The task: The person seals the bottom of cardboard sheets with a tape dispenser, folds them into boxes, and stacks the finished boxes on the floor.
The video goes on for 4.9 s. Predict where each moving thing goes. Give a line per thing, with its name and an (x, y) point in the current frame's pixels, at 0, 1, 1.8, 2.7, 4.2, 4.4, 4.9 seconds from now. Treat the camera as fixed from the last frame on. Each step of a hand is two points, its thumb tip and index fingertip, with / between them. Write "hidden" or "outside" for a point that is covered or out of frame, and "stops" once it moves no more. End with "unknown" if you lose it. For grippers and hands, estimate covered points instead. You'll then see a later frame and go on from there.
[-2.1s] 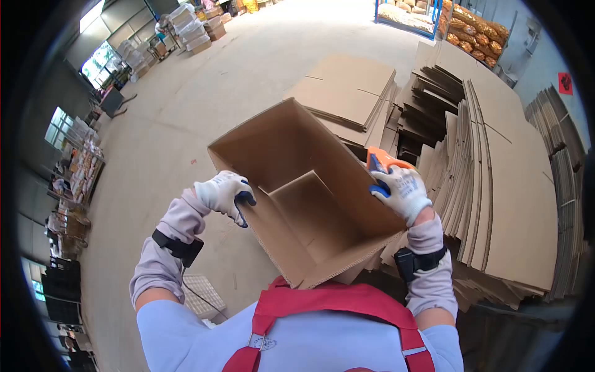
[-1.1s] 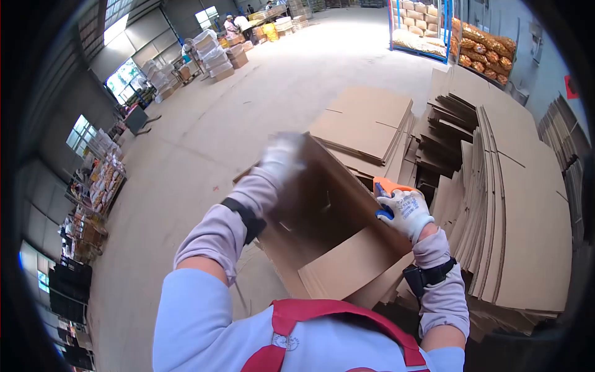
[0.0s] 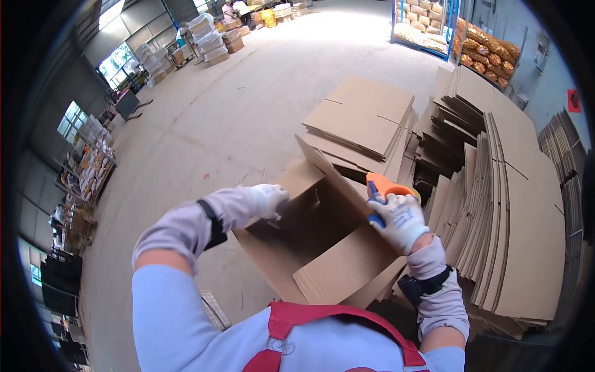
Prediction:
orange and blue tape dispenser: (388, 190) (318, 190) (300, 212) (292, 200) hidden hidden (265, 291)
brown cardboard box: (321, 232) (315, 234) (286, 219) (318, 228) (299, 227) (231, 281) outside
left hand: (279, 219)/(282, 202) (301, 171)/(289, 156) (276, 193)/(281, 198) (289, 163)/(283, 162) (227, 210)/(223, 215) (167, 307)/(169, 313) (180, 315)/(173, 311)
right hand: (374, 218)/(376, 206) (336, 229)/(326, 214) (317, 235)/(309, 229) (308, 217)/(302, 209) (372, 260)/(369, 255) (318, 258)/(318, 253) (276, 296)/(267, 296)

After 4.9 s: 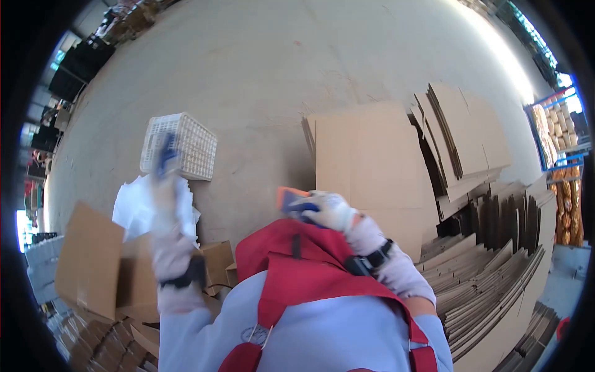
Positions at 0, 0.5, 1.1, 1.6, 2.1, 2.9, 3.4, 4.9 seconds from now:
orange and blue tape dispenser: (296, 203) (377, 245) (428, 211) (463, 142) (470, 135) (486, 219) (485, 216) (479, 196)
brown cardboard box: (370, 172) (368, 178) (396, 191) (431, 176) (432, 168) (419, 191) (424, 189) (390, 168)
left hand: (176, 165)/(171, 154) (328, 204)/(320, 203) (409, 188)/(404, 176) (434, 214)/(456, 199) (421, 186)/(434, 182) (358, 140)/(371, 136) (386, 278)/(389, 253) (371, 148)/(378, 141)
right hand: (304, 218)/(293, 209) (384, 255)/(382, 247) (433, 223)/(433, 213) (454, 133)/(452, 150) (454, 135)/(459, 143) (469, 226)/(471, 225) (469, 221)/(471, 217) (448, 200)/(459, 197)

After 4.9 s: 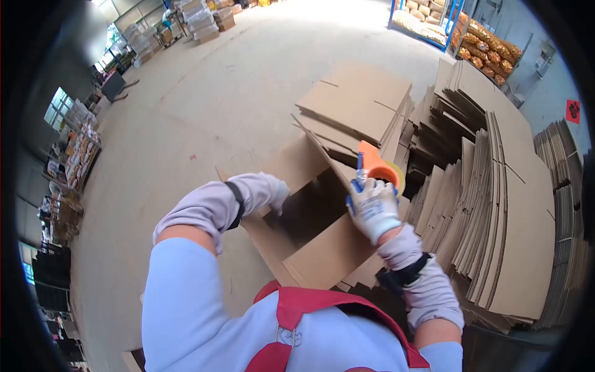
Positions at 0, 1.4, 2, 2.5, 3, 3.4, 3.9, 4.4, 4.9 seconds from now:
orange and blue tape dispenser: (376, 169) (307, 193) (314, 193) (319, 206) (304, 179) (302, 178) (303, 183) (347, 237) (374, 277)
brown cardboard box: (302, 214) (309, 204) (309, 204) (309, 204) (309, 204) (319, 212) (321, 210) (322, 220) (329, 220)
left hand: (279, 213)/(281, 201) (294, 171)/(290, 186) (261, 125)/(269, 136) (295, 184)/(295, 193) (274, 147)/(272, 147) (278, 166)/(276, 166) (268, 168)/(263, 166) (298, 150)/(283, 144) (369, 265)/(381, 234)
right hand: (352, 201)/(360, 189) (318, 218)/(312, 210) (329, 216)/(324, 210) (332, 231)/(328, 225) (317, 200)/(312, 193) (314, 193)/(309, 186) (313, 195)/(308, 189) (365, 259)/(358, 251) (381, 290)/(375, 284)

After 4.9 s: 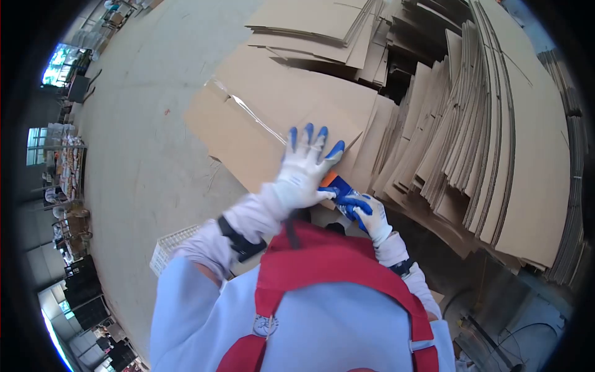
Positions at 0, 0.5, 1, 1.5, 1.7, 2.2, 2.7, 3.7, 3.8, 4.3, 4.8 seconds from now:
orange and blue tape dispenser: (341, 193) (330, 210) (259, 294) (205, 351) (208, 285) (320, 182) (330, 159) (265, 72) (275, 67) (317, 11) (301, 30)
brown cardboard box: (271, 130) (272, 127) (245, 149) outside outside hidden hidden hidden hidden hidden hidden
brown cardboard box: (339, 102) (339, 102) (339, 102) (339, 102) (339, 102) (276, 124) (265, 134) (268, 95) (277, 89) (265, 93) (264, 117)
left hand: (327, 177)/(334, 135) (219, 80)/(210, 64) (167, 158)/(167, 163) outside outside (269, 155)/(253, 177) (234, 172)/(230, 169) (234, 92)/(217, 51) (236, 87)/(224, 47) (213, 191)/(220, 173) (285, 171)/(282, 167)
right hand: (352, 208)/(345, 201) (330, 217)/(327, 213) (332, 148)/(335, 150) (209, 338)/(202, 343) (216, 281)/(209, 284) (326, 187)/(326, 181) (338, 170)/(334, 160) (249, 110)/(263, 91) (263, 92)/(279, 80) (304, 32)/(318, 33) (289, 47)/(297, 46)

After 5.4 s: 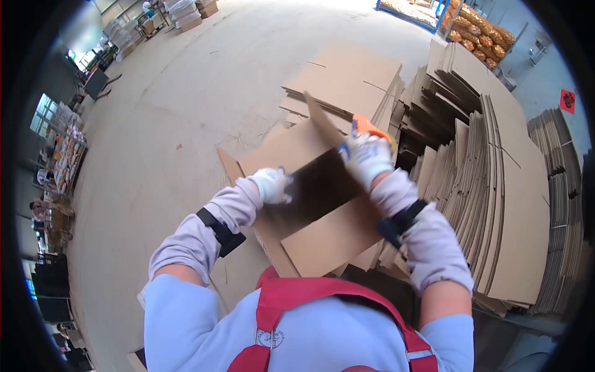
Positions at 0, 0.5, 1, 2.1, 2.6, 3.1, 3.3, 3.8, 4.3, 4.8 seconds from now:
orange and blue tape dispenser: (370, 133) (340, 153) (305, 165) (302, 162) (388, 297) (362, 269) (364, 278) hidden hidden hidden
brown cardboard box: (302, 195) (316, 198) (315, 192) (319, 202) (326, 212) (317, 194) (326, 201) (311, 201) (337, 228) (340, 286)
left hand: (290, 191)/(287, 176) (306, 130)/(294, 114) (282, 113)/(281, 118) (263, 149)/(258, 149) (306, 131)/(291, 124) (366, 247)/(385, 229) (309, 151)/(306, 132) (260, 160)/(260, 160) (297, 181)/(295, 172) (341, 273)/(343, 262)
right hand: (341, 150)/(351, 148) (334, 179)/(328, 169) (318, 192)/(311, 186) (313, 176)/(305, 171) (395, 315)/(390, 309) (365, 264)/(360, 263) (363, 278)/(358, 278) (366, 241)/(366, 243) (372, 306)/(370, 304) (359, 364)/(357, 362)

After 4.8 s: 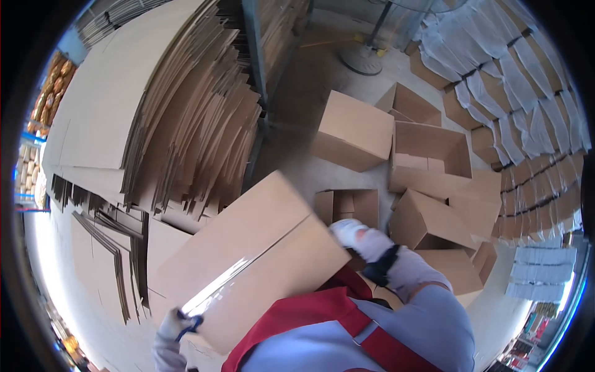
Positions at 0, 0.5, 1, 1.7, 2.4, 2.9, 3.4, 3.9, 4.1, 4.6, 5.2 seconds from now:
orange and blue tape dispenser: hidden (499, 177) (225, 289) (199, 281) (141, 347) (147, 340) (101, 309) (100, 309) (99, 309) (131, 334) (128, 363)
brown cardboard box: (251, 265) (402, 131) (402, 131) hidden hidden hidden hidden hidden hidden hidden hidden
brown cardboard box: (169, 246) (169, 246) (169, 246) (205, 282) (175, 330) (177, 325) (167, 321) (165, 325) (165, 325) (173, 333) (183, 303)
left hand: (197, 320)/(192, 313) (271, 265)/(260, 241) (206, 319)/(199, 330) (240, 301)/(244, 300) (150, 370)/outside (159, 371)/(145, 369) (188, 356)/(184, 343) (189, 330)/(192, 334) (170, 335)/(163, 333) (167, 364)/(161, 359) (132, 342)/(131, 347)
right hand: (330, 241)/(332, 238) (483, 209)/(481, 178) (226, 286)/(225, 285) (197, 277)/(197, 277) (154, 355)/(147, 345) (156, 349)/(155, 339) (111, 318)/(108, 309) (110, 318)/(111, 310) (111, 322)/(112, 313) (153, 347)/(146, 341) (136, 359)/(133, 362)

